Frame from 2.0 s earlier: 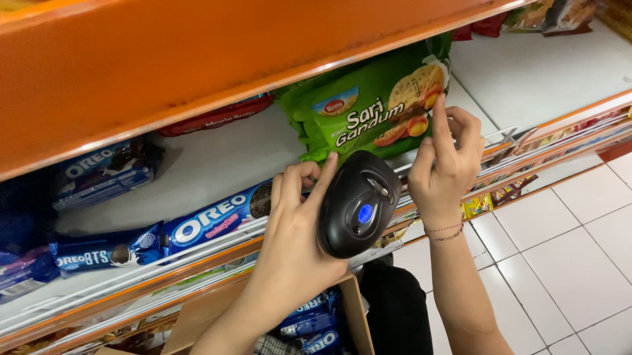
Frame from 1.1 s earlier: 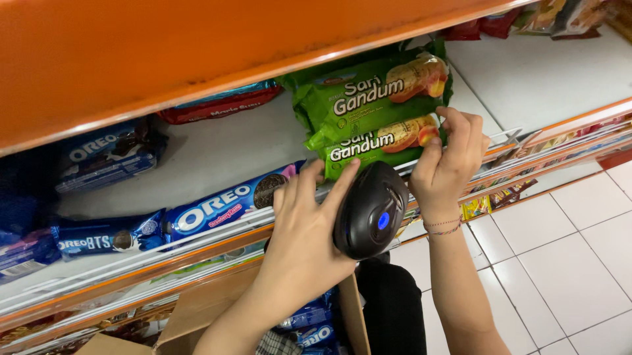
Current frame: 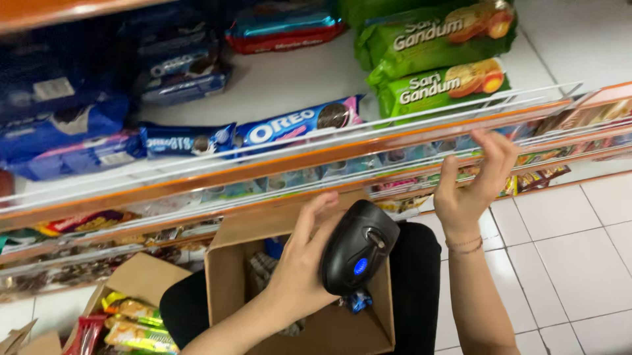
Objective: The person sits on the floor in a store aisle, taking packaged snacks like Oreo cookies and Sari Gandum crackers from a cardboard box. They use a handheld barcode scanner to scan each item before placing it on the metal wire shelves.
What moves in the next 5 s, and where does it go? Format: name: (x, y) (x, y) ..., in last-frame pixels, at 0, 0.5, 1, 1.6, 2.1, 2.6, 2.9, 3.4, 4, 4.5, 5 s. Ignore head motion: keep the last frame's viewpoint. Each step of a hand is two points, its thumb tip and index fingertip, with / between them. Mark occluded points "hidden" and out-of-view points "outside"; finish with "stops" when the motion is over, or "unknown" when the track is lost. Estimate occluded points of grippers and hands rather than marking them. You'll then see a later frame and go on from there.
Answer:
black handheld barcode scanner: (358, 247) (280, 310) (255, 306) (252, 304) (248, 302) (296, 258) (319, 238) (316, 273) stops
blue and pink Oreo roll pack: hidden (308, 263) (308, 263) (306, 251) (300, 261) (368, 320) (366, 326) (367, 326) (349, 329) (335, 322) (328, 311)
black and white plaid cloth: (265, 271) (265, 271) (265, 271) (265, 271) (265, 271) (265, 271) (265, 271) (277, 288) (304, 247) (303, 238) (303, 238)
olive green cloth: hidden hidden hidden hidden hidden hidden hidden hidden (249, 287) (253, 286) (259, 258)
left hand: (358, 277)/(350, 216) (278, 328)/(263, 296) (256, 320)/(246, 302) (255, 317)/(243, 301) (252, 317)/(240, 301) (299, 285)/(289, 258) (325, 266)/(307, 236) (284, 300)/(290, 262) (274, 244)/(271, 241) (262, 263)/(248, 243) (257, 272)/(251, 237)
right hand: (450, 157)/(472, 135) (327, 287)/(323, 278) (310, 279)/(295, 256) (321, 251)/(314, 239) (306, 268)/(311, 244) (368, 305)/(362, 291) (365, 312)/(358, 298) (365, 312)/(357, 299) (358, 310)/(345, 303) (360, 293)/(332, 297) (347, 285)/(324, 291)

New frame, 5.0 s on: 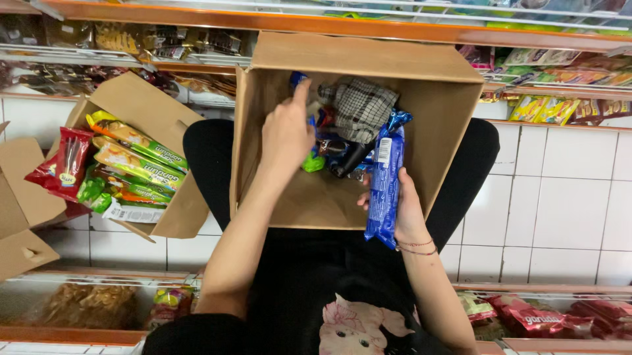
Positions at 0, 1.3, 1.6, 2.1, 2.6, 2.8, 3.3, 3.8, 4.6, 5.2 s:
blue and pink Oreo roll pack: (385, 187) (393, 135) (359, 172) (342, 173) (391, 138) (441, 140) (460, 182) (454, 184) (403, 140) (336, 183)
black and white plaid cloth: (361, 108) (361, 108) (361, 108) (361, 108) (361, 108) (361, 108) (361, 108) (365, 100) (389, 189) (314, 142)
olive green cloth: (311, 110) (339, 198) (294, 151) (333, 146) (360, 180) (355, 183) (312, 152) (312, 152) (312, 152) hidden
left hand: (302, 128)/(304, 83) (326, 238)/(354, 213) (280, 163)/(289, 119) (334, 168)/(338, 126) (346, 222)/(379, 199) (339, 212)/(366, 196) (363, 147)/(357, 120) (367, 121)/(373, 88) (391, 240)/(416, 207) (309, 149)/(299, 99)
right hand: (404, 169)/(372, 170) (417, 124)/(372, 122) (385, 158)/(348, 137) (357, 167)/(343, 146) (413, 140)/(376, 127) (479, 137)/(446, 106) (489, 187)/(455, 145) (480, 180)/(452, 160) (417, 171)/(411, 130) (325, 205)/(333, 152)

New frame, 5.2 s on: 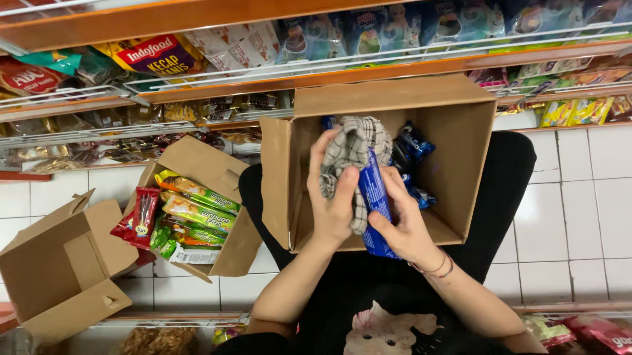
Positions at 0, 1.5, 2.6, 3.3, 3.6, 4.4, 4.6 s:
black handheld barcode scanner: (391, 165) (391, 165) (391, 165) (397, 151) (396, 149) (392, 191) (377, 202)
blue and pink Oreo roll pack: (375, 197) (373, 204) (493, 176) (500, 183) (501, 188) (433, 196) (419, 198)
left hand: (351, 169)/(337, 130) (349, 195)/(354, 157) (380, 196)/(370, 164) (391, 181)/(379, 156) (401, 175)/(381, 160) (378, 222)/(375, 186) (367, 235)/(361, 200)
right hand: (367, 218)/(369, 171) (398, 201)/(369, 183) (518, 183)/(496, 158) (504, 191)/(488, 167) (504, 193)/(486, 163) (419, 215)/(415, 179) (406, 218)/(402, 185)

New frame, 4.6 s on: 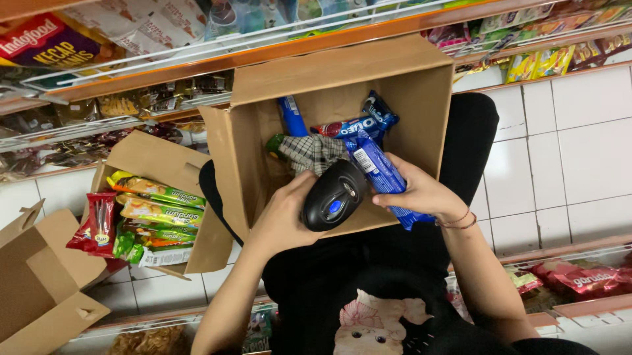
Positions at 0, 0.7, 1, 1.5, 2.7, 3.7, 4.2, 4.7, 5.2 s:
black handheld barcode scanner: (334, 195) (300, 214) (283, 206) (299, 230) (167, 196) outside outside outside outside
blue and pink Oreo roll pack: (385, 180) (374, 188) (368, 176) (371, 142) (260, 104) outside outside outside outside
left hand: (331, 228)/(323, 192) (320, 242)/(307, 206) (307, 238)/(295, 204) (321, 267)/(304, 189) (226, 213)/(196, 167) (32, 38)/outside (57, 37)/outside (47, 24)/outside (42, 4)/outside
right hand: (374, 203)/(368, 168) (384, 190)/(356, 165) (362, 195)/(359, 137) (390, 136)/(374, 113) (323, 105)/(332, 66) outside outside outside outside

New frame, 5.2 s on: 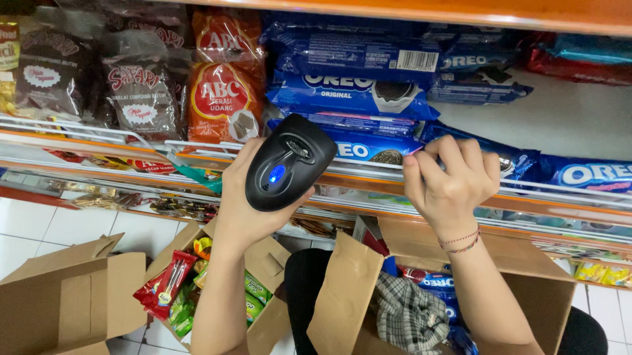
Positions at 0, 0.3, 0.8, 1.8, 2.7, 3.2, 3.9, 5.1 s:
black handheld barcode scanner: (289, 163) (290, 151) (287, 164) outside (406, 339) (400, 339) outside outside
blue and pink Oreo roll pack: (351, 150) (352, 157) (359, 167) hidden hidden hidden hidden hidden
dark blue Oreo BTS pack: hidden hidden hidden (479, 310) (450, 263) (450, 302) outside outside
left hand: (311, 189)/(291, 149) (311, 178)/(286, 149) (314, 184)/(280, 149) outside/(419, 346) outside/(407, 333) outside/(399, 320) outside outside
right hand: (408, 149)/(416, 162) (408, 148)/(417, 164) (399, 151)/(423, 156) (442, 331)/(456, 334) (445, 279)/(449, 274) (473, 315)/(465, 305) outside outside

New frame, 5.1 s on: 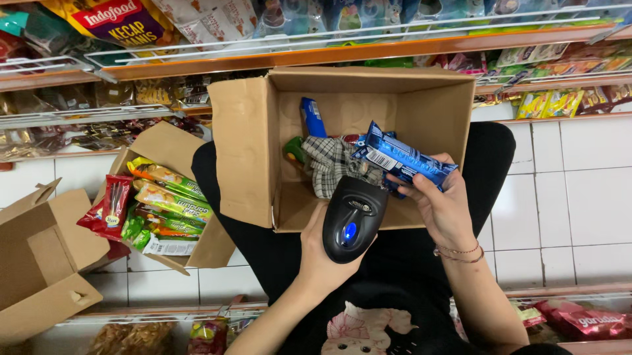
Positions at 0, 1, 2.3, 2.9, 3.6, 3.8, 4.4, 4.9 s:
black handheld barcode scanner: (354, 219) (304, 190) (274, 38) outside outside outside outside outside
dark blue Oreo BTS pack: (405, 161) (362, 185) outside outside outside outside outside outside
left hand: (372, 233)/(355, 210) (337, 229)/(313, 148) (290, 62)/outside outside outside outside (285, 4)/outside (296, 14)/outside
right hand: (417, 173)/(424, 166) (376, 225)/(371, 203) outside outside outside outside outside outside

